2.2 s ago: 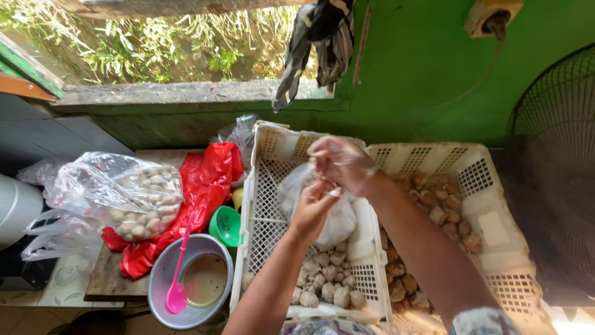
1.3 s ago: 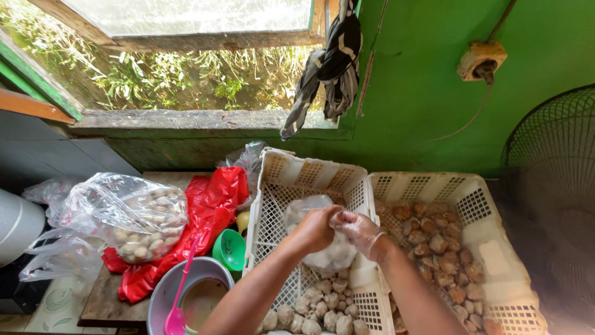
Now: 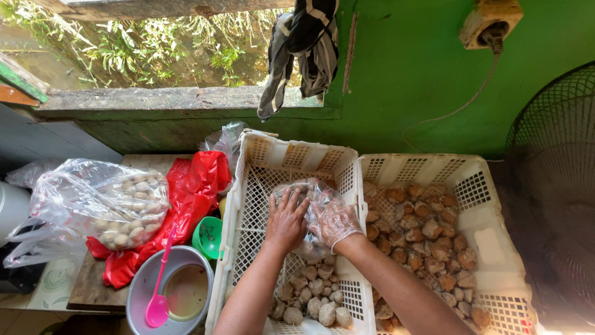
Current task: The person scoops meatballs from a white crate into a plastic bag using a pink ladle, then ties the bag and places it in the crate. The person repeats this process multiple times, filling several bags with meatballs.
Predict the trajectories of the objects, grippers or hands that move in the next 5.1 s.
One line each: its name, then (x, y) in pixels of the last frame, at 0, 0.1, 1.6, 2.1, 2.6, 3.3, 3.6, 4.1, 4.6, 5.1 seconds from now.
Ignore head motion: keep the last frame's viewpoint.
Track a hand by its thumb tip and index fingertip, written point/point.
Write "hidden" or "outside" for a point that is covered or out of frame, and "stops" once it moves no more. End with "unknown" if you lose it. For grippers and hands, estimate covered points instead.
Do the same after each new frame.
clear plastic bag of brownish meatballs: (310, 216) (310, 217) hidden hidden (311, 228) stops
red-printed plastic bag of pale meatballs: hidden hidden outside outside outside hidden outside (284, 252) (285, 237) (309, 229)
left hand: (304, 217)/(308, 196) (303, 219)/(307, 198) outside/(203, 324) (185, 327)/(190, 328) outside unknown

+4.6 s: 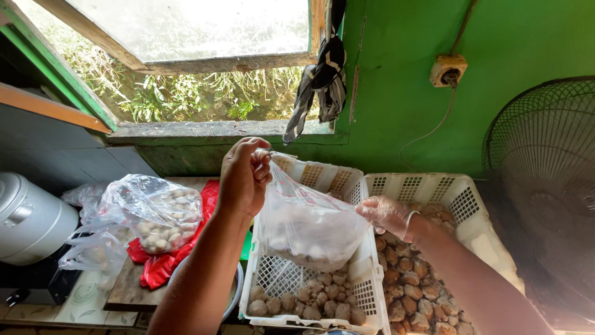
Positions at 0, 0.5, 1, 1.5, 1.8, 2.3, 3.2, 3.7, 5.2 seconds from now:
red-printed plastic bag of pale meatballs: (311, 226) (332, 212) (332, 202) (332, 207) (328, 204) (319, 217) (293, 272) stops
left hand: (254, 145)/(263, 147) (281, 145)/(290, 145) (285, 153)/(291, 149) (304, 169)/(310, 158) (303, 159)/(305, 151) (307, 162)/(310, 156) (284, 258)/(292, 253) (304, 276)/(305, 255) (311, 261)/(315, 269)
right hand: (354, 206)/(359, 213) (351, 137)/(354, 151) (361, 154)/(369, 159) (373, 182)/(373, 180) (363, 176)/(360, 174) (319, 158)/(314, 158) (306, 282)/(305, 280) (307, 277)/(303, 278) (317, 281)/(313, 278)

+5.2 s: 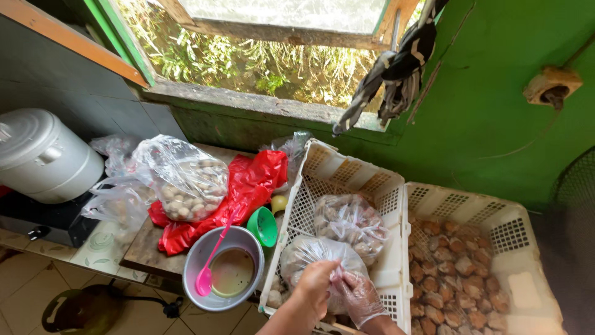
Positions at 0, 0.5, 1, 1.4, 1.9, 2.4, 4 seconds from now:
red-printed plastic bag of pale meatballs: (318, 268) (321, 273) (322, 274) (325, 274) (325, 276) (347, 259) outside
left hand: (337, 261)/(340, 271) (335, 278)/(333, 259) (326, 290)/(343, 262) (332, 288)/(343, 264) (337, 281)/(342, 277) (354, 242)/(332, 262) outside
right hand: (337, 282)/(333, 277) (338, 288)/(336, 287) (345, 292)/(348, 290) (360, 302)/(368, 288) (366, 320)/(370, 313) (357, 323)/(361, 318) unknown

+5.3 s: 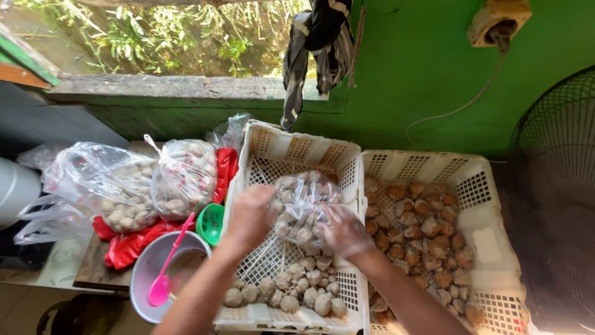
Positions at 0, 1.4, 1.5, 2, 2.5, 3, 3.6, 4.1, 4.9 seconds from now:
clear plastic bag of brownish meatballs: (305, 207) (299, 211) (300, 219) (274, 209) (302, 203) (303, 203) (296, 204) (300, 209) (300, 205)
left hand: (269, 202)/(268, 183) (273, 182)/(277, 189) (287, 194)/(291, 200) (324, 214)/(317, 188) (295, 186)/(302, 182) (278, 186)/(276, 195) (300, 237)/(303, 232) (311, 193)/(308, 192) (315, 208)/(320, 207)
right hand: (319, 228)/(324, 212) (288, 156)/(286, 160) (314, 112)/(310, 122) (264, 140)/(265, 155) (273, 146)/(277, 151) (348, 200)/(348, 202) (316, 213)/(309, 209) (306, 206)/(301, 205) (312, 210)/(308, 208)

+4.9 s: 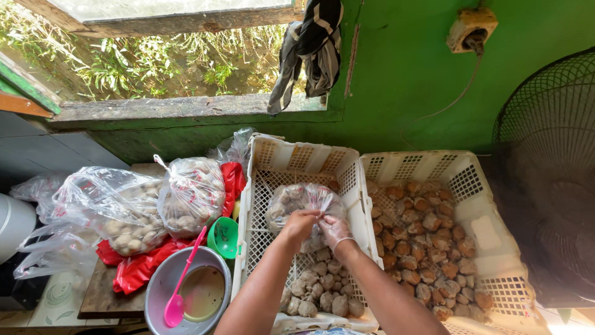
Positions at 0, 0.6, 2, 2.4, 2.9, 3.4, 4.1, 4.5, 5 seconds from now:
clear plastic bag of brownish meatballs: (305, 212) (305, 212) (312, 156) (300, 185) (300, 196) stops
left hand: (320, 214)/(325, 213) (309, 213)/(314, 209) (275, 291)/(266, 287) (274, 294)/(265, 288) (276, 292)/(268, 290) (287, 299)/(279, 301) (280, 305)/(275, 291) (268, 296)/(264, 289) (249, 295)/(245, 285)
right hand: (316, 216)/(312, 216) (336, 225)/(338, 223) (325, 127)/(323, 124) (300, 162)/(297, 159) (311, 219)/(308, 210) (305, 265)/(320, 247) (303, 296)/(311, 264) (299, 282)/(302, 268) (297, 312)/(286, 284)

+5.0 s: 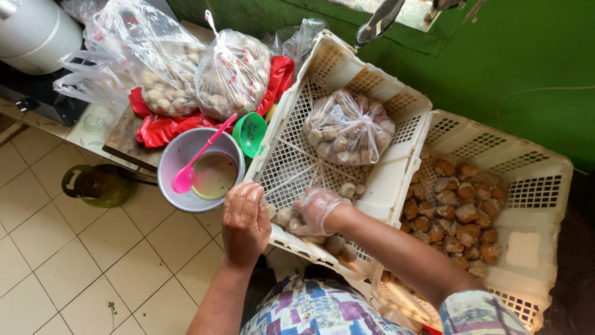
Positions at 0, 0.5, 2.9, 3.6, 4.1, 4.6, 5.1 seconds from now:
empty crumpled clear plastic bag: (82, 14) (82, 14) outside (300, 194) (255, 240) (254, 236) (298, 235)
left hand: (262, 199)/(261, 187) (291, 215)/(283, 212) (64, 24)/(78, 5) (281, 241)/(279, 219) (248, 287)/(240, 290) (246, 292)/(243, 289) (220, 253)/(234, 233)
right hand: (298, 233)/(297, 205) (347, 241)/(332, 223) (340, 181)/(372, 169) (369, 200)/(372, 198) (341, 236)/(346, 227) (326, 197)/(319, 185) (379, 205)/(380, 192)

